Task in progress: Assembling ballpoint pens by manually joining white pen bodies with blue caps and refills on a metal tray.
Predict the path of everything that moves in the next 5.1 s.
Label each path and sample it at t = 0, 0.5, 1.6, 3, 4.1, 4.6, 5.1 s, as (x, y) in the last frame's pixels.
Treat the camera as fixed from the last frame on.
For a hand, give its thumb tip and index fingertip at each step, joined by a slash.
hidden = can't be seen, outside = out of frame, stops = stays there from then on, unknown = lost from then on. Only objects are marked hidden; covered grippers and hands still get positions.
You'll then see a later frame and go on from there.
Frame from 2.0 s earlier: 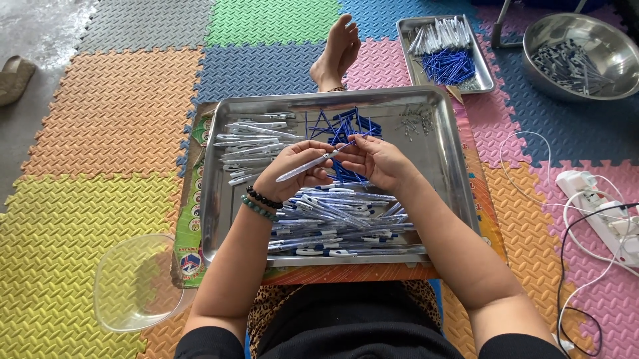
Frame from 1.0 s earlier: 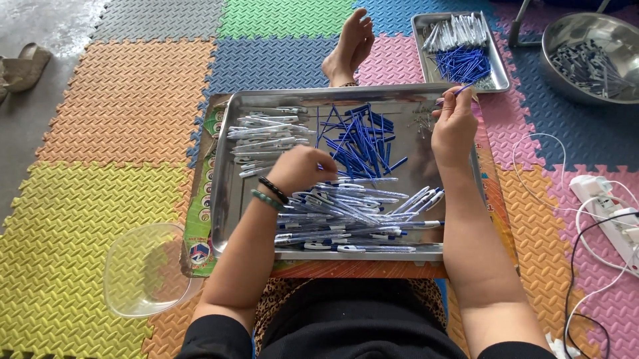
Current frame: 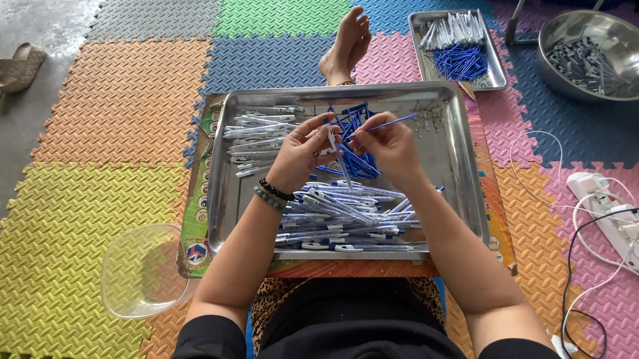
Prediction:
blue pen refill: (383, 125) (370, 139) (380, 133) (384, 130) hidden hidden hidden
white pen body: (338, 158) (340, 157) (340, 162) (346, 190) (315, 162) (313, 160) (312, 154)
left hand: (324, 127)/(331, 114) (324, 128)/(333, 114) (330, 135)/(333, 125) (353, 163)/(360, 152) (334, 144)/(340, 143) stops
right hand: (360, 134)/(365, 129) (343, 150)/(348, 143) (356, 133)/(357, 131) (392, 116)/(388, 121) (370, 129)/(354, 138) (365, 133)/(352, 135) (360, 135)/(355, 141)

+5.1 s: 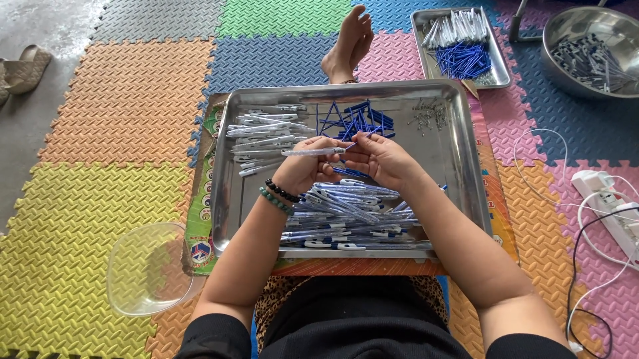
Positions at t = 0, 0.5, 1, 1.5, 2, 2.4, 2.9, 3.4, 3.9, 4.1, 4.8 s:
large rectangular metal tray: (348, 168) (348, 168) (348, 168) (348, 168) (348, 168) (321, 166) (345, 155) stops
white pen body: (315, 152) (339, 127) (333, 115) (368, 125) (366, 127) (375, 125) (390, 136) (412, 116) (437, 119) (435, 119) (432, 118)
blue pen refill: (350, 147) (373, 136) (556, 50) (549, 156) (498, 173) (456, 188) (483, 164) (511, 139) (507, 84) (505, 84) (492, 84)
left hand: (333, 142)/(340, 142) (338, 150)/(351, 132) (335, 137)/(337, 141) (373, 148)/(372, 139) (374, 146)/(372, 139) (388, 140)/(386, 136) (399, 151)/(401, 144) (409, 143)/(417, 124) (425, 140)/(436, 124) (423, 139)/(434, 123) (420, 141)/(432, 124)
right hand: (362, 133)/(357, 139) (360, 139)/(360, 136) (531, 64)/(524, 56) (544, 163)/(527, 160) (489, 174)/(482, 177) (443, 191)/(441, 183) (458, 171)/(454, 163) (498, 143)/(502, 152) (472, 89)/(488, 71) (468, 89)/(485, 71) (468, 80)/(474, 72)

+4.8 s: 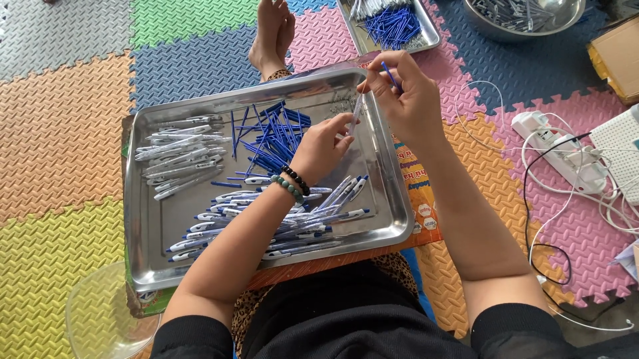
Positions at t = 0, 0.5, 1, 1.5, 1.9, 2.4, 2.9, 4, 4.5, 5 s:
large rectangular metal tray: (268, 177) (268, 177) (268, 177) (268, 177) (248, 188) (266, 184) (255, 192) stops
white pen body: (354, 115) (360, 113) (359, 108) (320, 99) (215, 131) (178, 172) hidden hidden hidden hidden
blue pen refill: (391, 78) (401, 69) (388, 74) (424, 89) (386, 111) (339, 113) (293, 133) (286, 131) (285, 135) (286, 143)
white pen body: hidden hidden hidden hidden hidden hidden (267, 191) (269, 171) stops
left hand: (349, 141)/(356, 121) (352, 140)/(360, 120) (353, 135)/(358, 113) (325, 131)/(326, 99) (223, 163)/(217, 139) (163, 196)/(174, 180) (250, 194)/(254, 187) (244, 142)/(255, 129) stops
right hand: (367, 78)/(370, 68) (377, 70)/(379, 62) (366, 81)/(368, 74) (405, 97)/(409, 98) (377, 127)/(377, 124) (344, 125)/(342, 117) (287, 123)/(287, 151) (271, 145)/(271, 141) (265, 156)/(267, 148) (268, 163)/(269, 154)

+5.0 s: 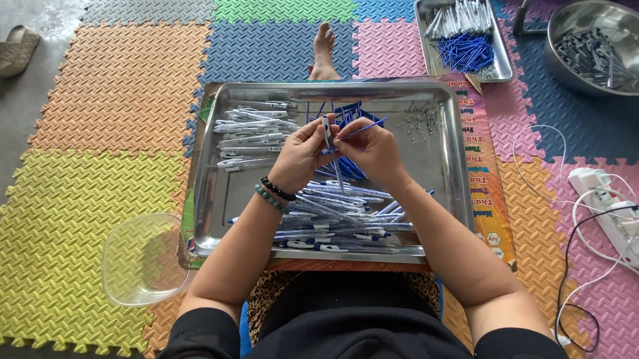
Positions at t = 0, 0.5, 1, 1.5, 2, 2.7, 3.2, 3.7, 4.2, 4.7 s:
blue pen refill: (360, 131) (372, 126) (371, 127) (371, 126) (354, 146) hidden hidden hidden hidden hidden
white pen body: (333, 154) (335, 154) (332, 152) (338, 150) (336, 150) (343, 167) (337, 179) (326, 161) (306, 153) (283, 137)
blue pen refill: hidden hidden hidden hidden hidden hidden hidden hidden (354, 128) (400, 101)
left hand: (320, 124)/(331, 114) (324, 132)/(329, 115) (325, 131)/(332, 115) (330, 131)/(335, 112) (329, 130)/(333, 113) (340, 142)/(350, 131) (342, 157)/(353, 146) (326, 137)/(337, 128) (322, 135)/(333, 129) (277, 107)/(272, 90)
right hand: (338, 146)/(341, 137) (343, 141)/(348, 133) (343, 141)/(349, 133) (343, 140)/(348, 132) (335, 140)/(335, 137) (351, 119)/(349, 132) (377, 105)/(367, 107) (353, 124)/(344, 133) (374, 111)/(360, 119) (400, 95)/(392, 102)

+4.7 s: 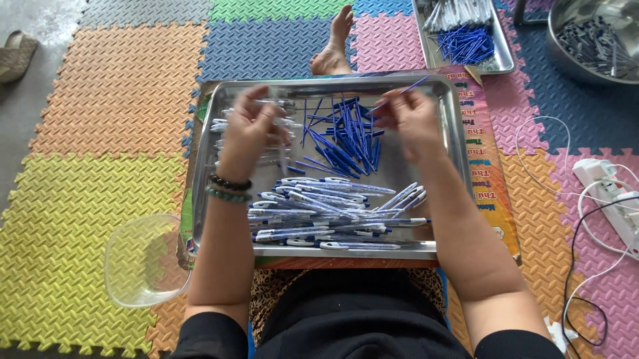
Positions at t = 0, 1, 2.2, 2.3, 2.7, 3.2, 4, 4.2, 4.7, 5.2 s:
blue pen refill: (397, 95) (442, 78) (378, 104) (373, 109) (325, 145) (376, 114) (365, 122) (361, 128) (366, 129) (376, 119)
white pen with blue cap: hidden hidden (312, 152) (299, 141) (283, 131) (330, 141) (333, 145) stops
left hand: (272, 104)/(266, 88) (317, 175)/(317, 172) (303, 152)/(306, 134) (302, 141)/(298, 121) (276, 111)/(276, 96) (322, 123)/(329, 107) (324, 128)/(329, 110) (324, 129)/(329, 111) (326, 131)/(330, 114) (329, 135)/(334, 115)
right hand: (397, 88)/(389, 96) (437, 76)/(436, 83) (359, 118)/(362, 120) (353, 125)/(356, 126) (322, 160)/(322, 157) (349, 122)/(351, 119) (337, 134)/(343, 127) (334, 135)/(339, 130) (338, 134)/(345, 129) (346, 131)/(353, 124)

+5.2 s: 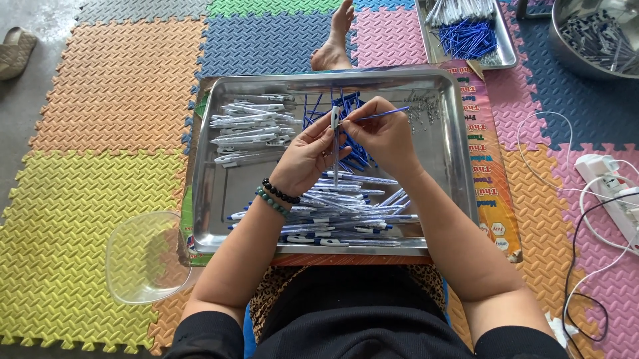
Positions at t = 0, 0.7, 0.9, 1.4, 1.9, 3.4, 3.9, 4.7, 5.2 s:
blue pen refill: (375, 116) (368, 125) (365, 129) (378, 118) (385, 113) (365, 126) (359, 130) (368, 130) (368, 133)
left hand: (328, 132)/(334, 111) (330, 128)/(332, 104) (330, 130)/(331, 108) (327, 131)/(331, 112) (338, 143)/(346, 131) (323, 134)/(328, 115) (325, 134)/(328, 113) stops
right hand: (345, 127)/(353, 121) (338, 129)/(346, 126) (338, 132)/(346, 130) (352, 120)/(358, 116) (352, 113)/(354, 121) (334, 137)/(339, 131) stops

